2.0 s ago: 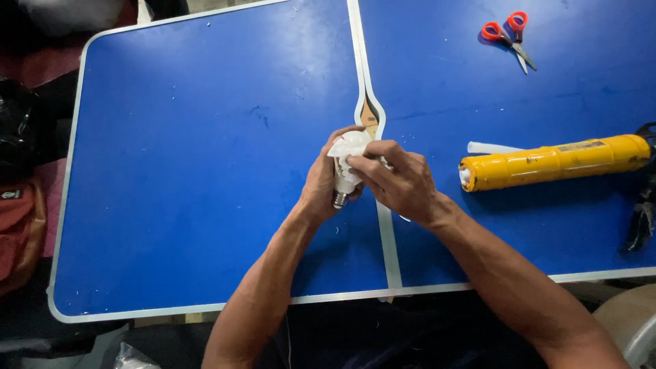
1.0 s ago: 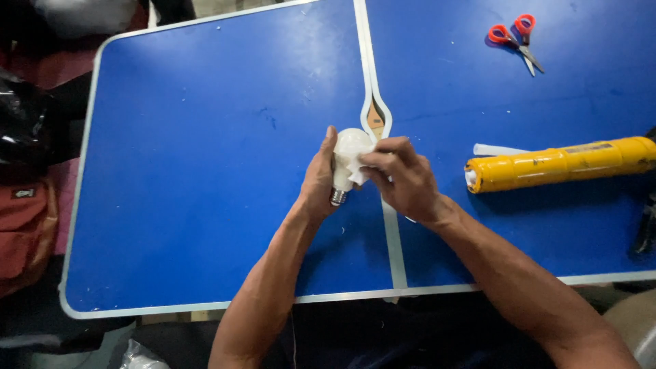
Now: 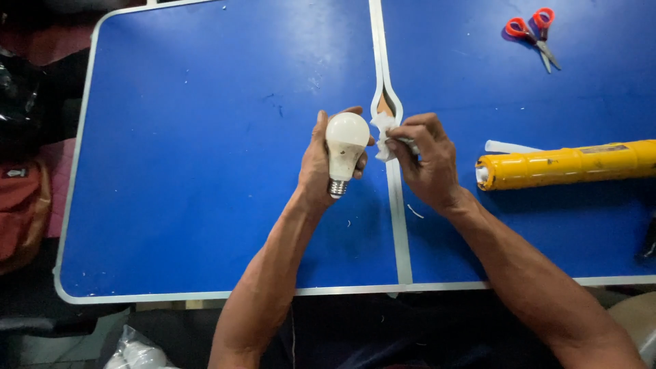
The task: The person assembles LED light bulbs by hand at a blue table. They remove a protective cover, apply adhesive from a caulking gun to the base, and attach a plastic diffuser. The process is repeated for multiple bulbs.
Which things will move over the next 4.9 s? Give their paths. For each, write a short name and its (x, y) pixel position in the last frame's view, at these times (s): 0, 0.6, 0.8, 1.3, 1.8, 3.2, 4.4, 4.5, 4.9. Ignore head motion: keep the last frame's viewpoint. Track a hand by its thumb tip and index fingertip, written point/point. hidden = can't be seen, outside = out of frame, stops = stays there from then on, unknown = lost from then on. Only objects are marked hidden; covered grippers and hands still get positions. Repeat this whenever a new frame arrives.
white LED bulb: (344, 152) (340, 156) (357, 160) (354, 160) (358, 162) (357, 163) (370, 193) (371, 195) (376, 195)
crumpled white tissue: (385, 137) (372, 152) (371, 161) (378, 157) (377, 159) (500, 92) (506, 155) stops
left hand: (321, 112)/(362, 111) (327, 116)/(361, 127) (350, 118)/(376, 121) (338, 120)/(368, 122) (344, 122)/(370, 125) (343, 126)/(377, 128) (360, 153)/(386, 171) stops
right hand: (390, 137)/(390, 135) (371, 156)/(371, 156) (375, 158)/(374, 155) (376, 157)/(380, 158) (376, 157)/(375, 154) (495, 88)/(507, 65) (397, 184)/(382, 177) (400, 186)/(379, 182) (406, 183)/(392, 173)

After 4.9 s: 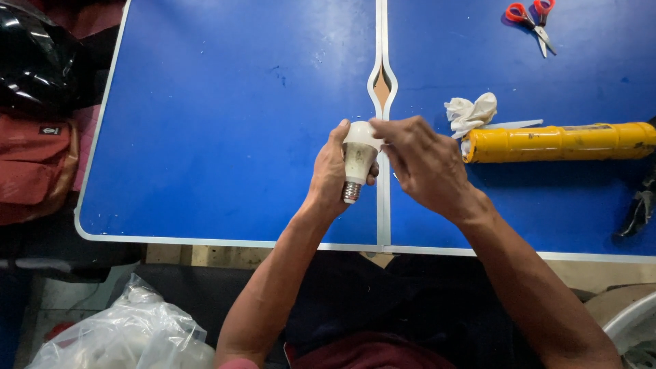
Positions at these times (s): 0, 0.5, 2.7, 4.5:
white LED bulb: (359, 159) (359, 163) (245, 208) hidden
left hand: (348, 121)/(373, 141) (349, 125)/(374, 146) (250, 192)/(233, 187) (255, 157)/(250, 148)
right hand: (383, 144)/(367, 130) (398, 141)/(384, 125) (580, 241)/(589, 221) outside

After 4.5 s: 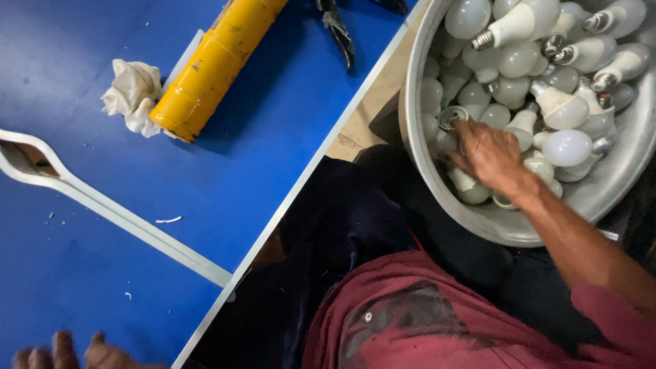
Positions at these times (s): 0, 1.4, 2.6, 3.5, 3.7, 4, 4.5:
white bulb base with LED board: hidden (105, 241) (111, 203) (54, 220) (51, 218) (60, 210) (59, 211)
translucent plastic diffuser dome: hidden (74, 214) (72, 185) (7, 138) outside (124, 25) (120, 13)
left hand: (54, 327)/(36, 328) (140, 225)/(7, 195) (135, 204)/(64, 180) (97, 213)/(7, 191) (91, 212)/outside (101, 202)/(10, 187) (99, 204)/(13, 188)
right hand: (454, 156)/(454, 126) (13, 257)/(35, 203) (27, 195)/(55, 197) outside outside (119, 51)/outside (108, 81)/(46, 44)

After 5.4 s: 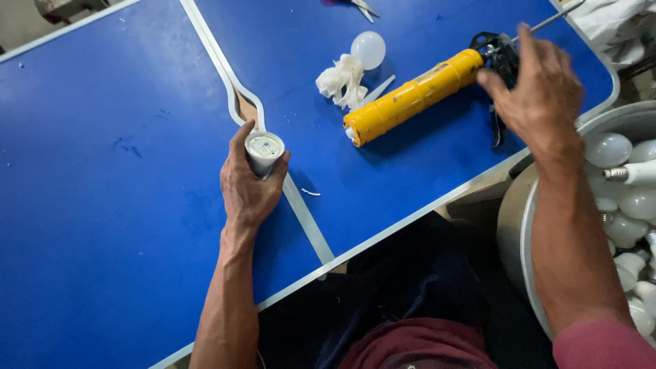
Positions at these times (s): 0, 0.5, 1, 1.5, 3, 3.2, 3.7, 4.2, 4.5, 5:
left hand: (288, 157)/(252, 122) (292, 158)/(254, 124) (292, 158)/(255, 124) (292, 158)/(255, 123) (287, 158)/(251, 121) (280, 152)/(237, 115) (267, 156)/(236, 115) (269, 157)/(244, 118) (266, 157)/(230, 116) (264, 155)/(243, 119)
right hand: (481, 79)/(523, 25) (495, 112)/(532, 64) (498, 111)/(531, 63) (497, 111)/(531, 61) (356, 154)/(344, 145) (326, 147)/(308, 138) (287, 135)/(271, 135) (289, 140)/(273, 145) stops

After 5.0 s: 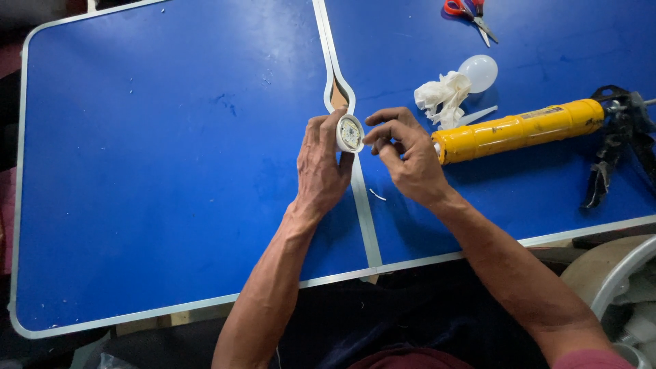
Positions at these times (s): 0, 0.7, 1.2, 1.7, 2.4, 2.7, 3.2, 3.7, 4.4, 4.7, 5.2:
left hand: (348, 146)/(344, 107) (353, 143)/(339, 106) (351, 143)/(338, 116) (348, 145)/(338, 107) (347, 140)/(334, 119) (356, 142)/(340, 108) (344, 139)/(338, 115) (357, 165)/(350, 128) (354, 158)/(348, 114) (359, 148)/(345, 116) (347, 148)/(337, 109)
right hand: (382, 139)/(366, 142) (378, 142)/(356, 128) (376, 149)/(355, 146) (373, 153)/(354, 153) (377, 153)/(351, 145) (379, 146)/(356, 127) (373, 157)/(353, 156) (388, 142)/(357, 127) (390, 140)/(367, 141) (386, 146)/(367, 149) (380, 152)/(353, 137)

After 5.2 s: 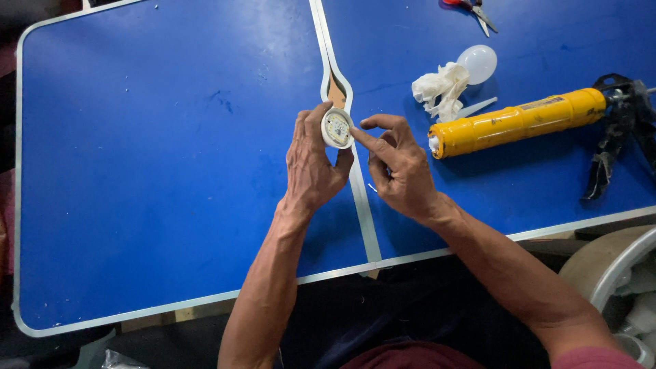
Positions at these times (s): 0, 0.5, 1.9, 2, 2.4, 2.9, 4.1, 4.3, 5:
right hand: (376, 147)/(348, 132) (379, 149)/(349, 144) (427, 127)/(409, 116) (439, 136)/(419, 127) (445, 165)/(436, 145) (439, 166)/(434, 150) (378, 141)/(357, 131) (377, 145)/(355, 138) (373, 151)/(350, 135)

